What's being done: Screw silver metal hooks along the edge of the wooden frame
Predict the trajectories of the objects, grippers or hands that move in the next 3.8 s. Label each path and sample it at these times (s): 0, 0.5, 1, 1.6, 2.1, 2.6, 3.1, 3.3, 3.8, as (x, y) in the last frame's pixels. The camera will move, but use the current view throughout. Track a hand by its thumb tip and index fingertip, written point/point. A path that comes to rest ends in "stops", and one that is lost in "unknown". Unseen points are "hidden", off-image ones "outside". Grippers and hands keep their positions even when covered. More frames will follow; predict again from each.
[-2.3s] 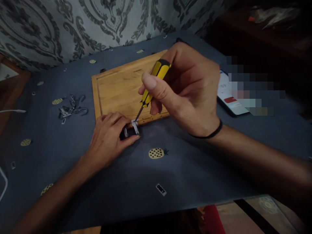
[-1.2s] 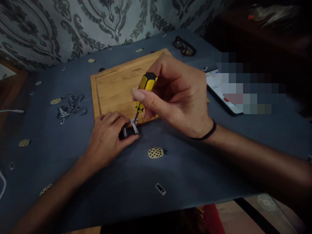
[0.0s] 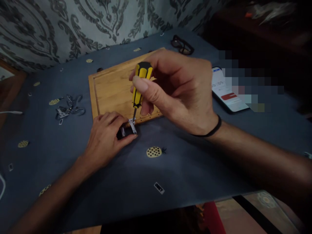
yellow and black screwdriver: (138, 95) (135, 99) (133, 100) (144, 95) (140, 99) (137, 98) (138, 101) (139, 103) (140, 103)
right hand: (124, 86)/(151, 98) (122, 95)/(141, 101) (122, 97)/(126, 93) (129, 75)/(162, 88) (127, 90)/(154, 95) (126, 87)/(123, 84) (122, 100)/(133, 93) (120, 104)/(139, 97) (123, 97)/(151, 100)

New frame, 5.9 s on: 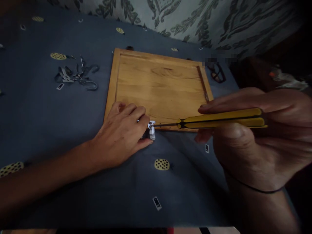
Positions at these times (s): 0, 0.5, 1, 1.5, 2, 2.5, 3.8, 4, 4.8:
yellow and black screwdriver: (202, 122) (198, 122) (214, 119) (222, 118) (229, 119) (225, 121) (239, 122) (231, 122) (235, 123)
right hand: (212, 120)/(211, 111) (205, 122)/(204, 108) (242, 116)/(221, 104) (219, 116)/(225, 109) (225, 115)/(230, 117) (216, 118)/(232, 124) (233, 120)/(255, 131) (226, 118)/(249, 129) (233, 134)/(224, 117)

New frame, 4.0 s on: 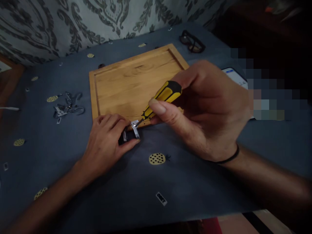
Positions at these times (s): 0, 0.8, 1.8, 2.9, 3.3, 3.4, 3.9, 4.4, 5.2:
yellow and black screwdriver: (153, 109) (144, 111) (159, 108) (150, 111) hidden hidden (162, 102) (155, 102) (149, 108)
right hand: (143, 108)/(173, 108) (139, 122)/(139, 108) (146, 103)/(179, 110) (141, 117)/(154, 113) unknown

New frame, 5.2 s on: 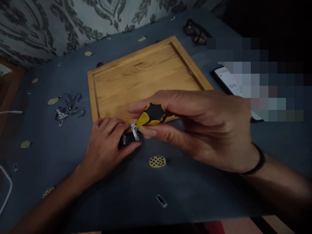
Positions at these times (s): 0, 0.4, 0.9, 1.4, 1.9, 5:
yellow and black screwdriver: (146, 118) (151, 120) (165, 110) (160, 101) (151, 102) hidden
right hand: (138, 127)/(131, 112) (136, 116)/(158, 128) (150, 101)/(182, 119) (148, 94)/(165, 114) (150, 104)/(153, 109) unknown

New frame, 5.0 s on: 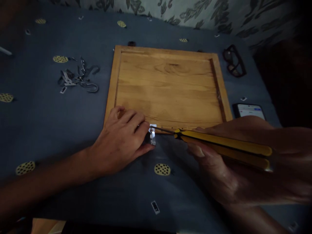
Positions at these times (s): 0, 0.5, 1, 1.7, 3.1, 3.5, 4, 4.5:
yellow and black screwdriver: hidden (199, 139) (214, 136) (215, 134) (160, 97) (162, 104) stops
left hand: (154, 139)/(147, 129) (154, 140)/(146, 129) (152, 141)/(146, 128) (151, 142)/(146, 126) (110, 150)/(107, 131) (123, 139)/(119, 123) (121, 145)/(120, 130) (121, 146)/(119, 129)

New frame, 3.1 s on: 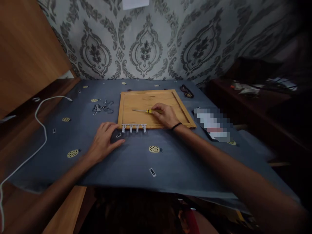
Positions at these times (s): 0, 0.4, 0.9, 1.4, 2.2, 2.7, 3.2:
left hand: (123, 138)/(121, 128) (129, 134)/(127, 124) (129, 138)/(128, 126) (128, 138)/(127, 126) (140, 138)/(136, 124) (141, 135)/(138, 127) (141, 135)/(138, 127)
right hand: (148, 109)/(149, 104) (138, 131)/(142, 121) (135, 134)/(139, 121) (136, 138)/(139, 123) (143, 136)/(142, 124) stops

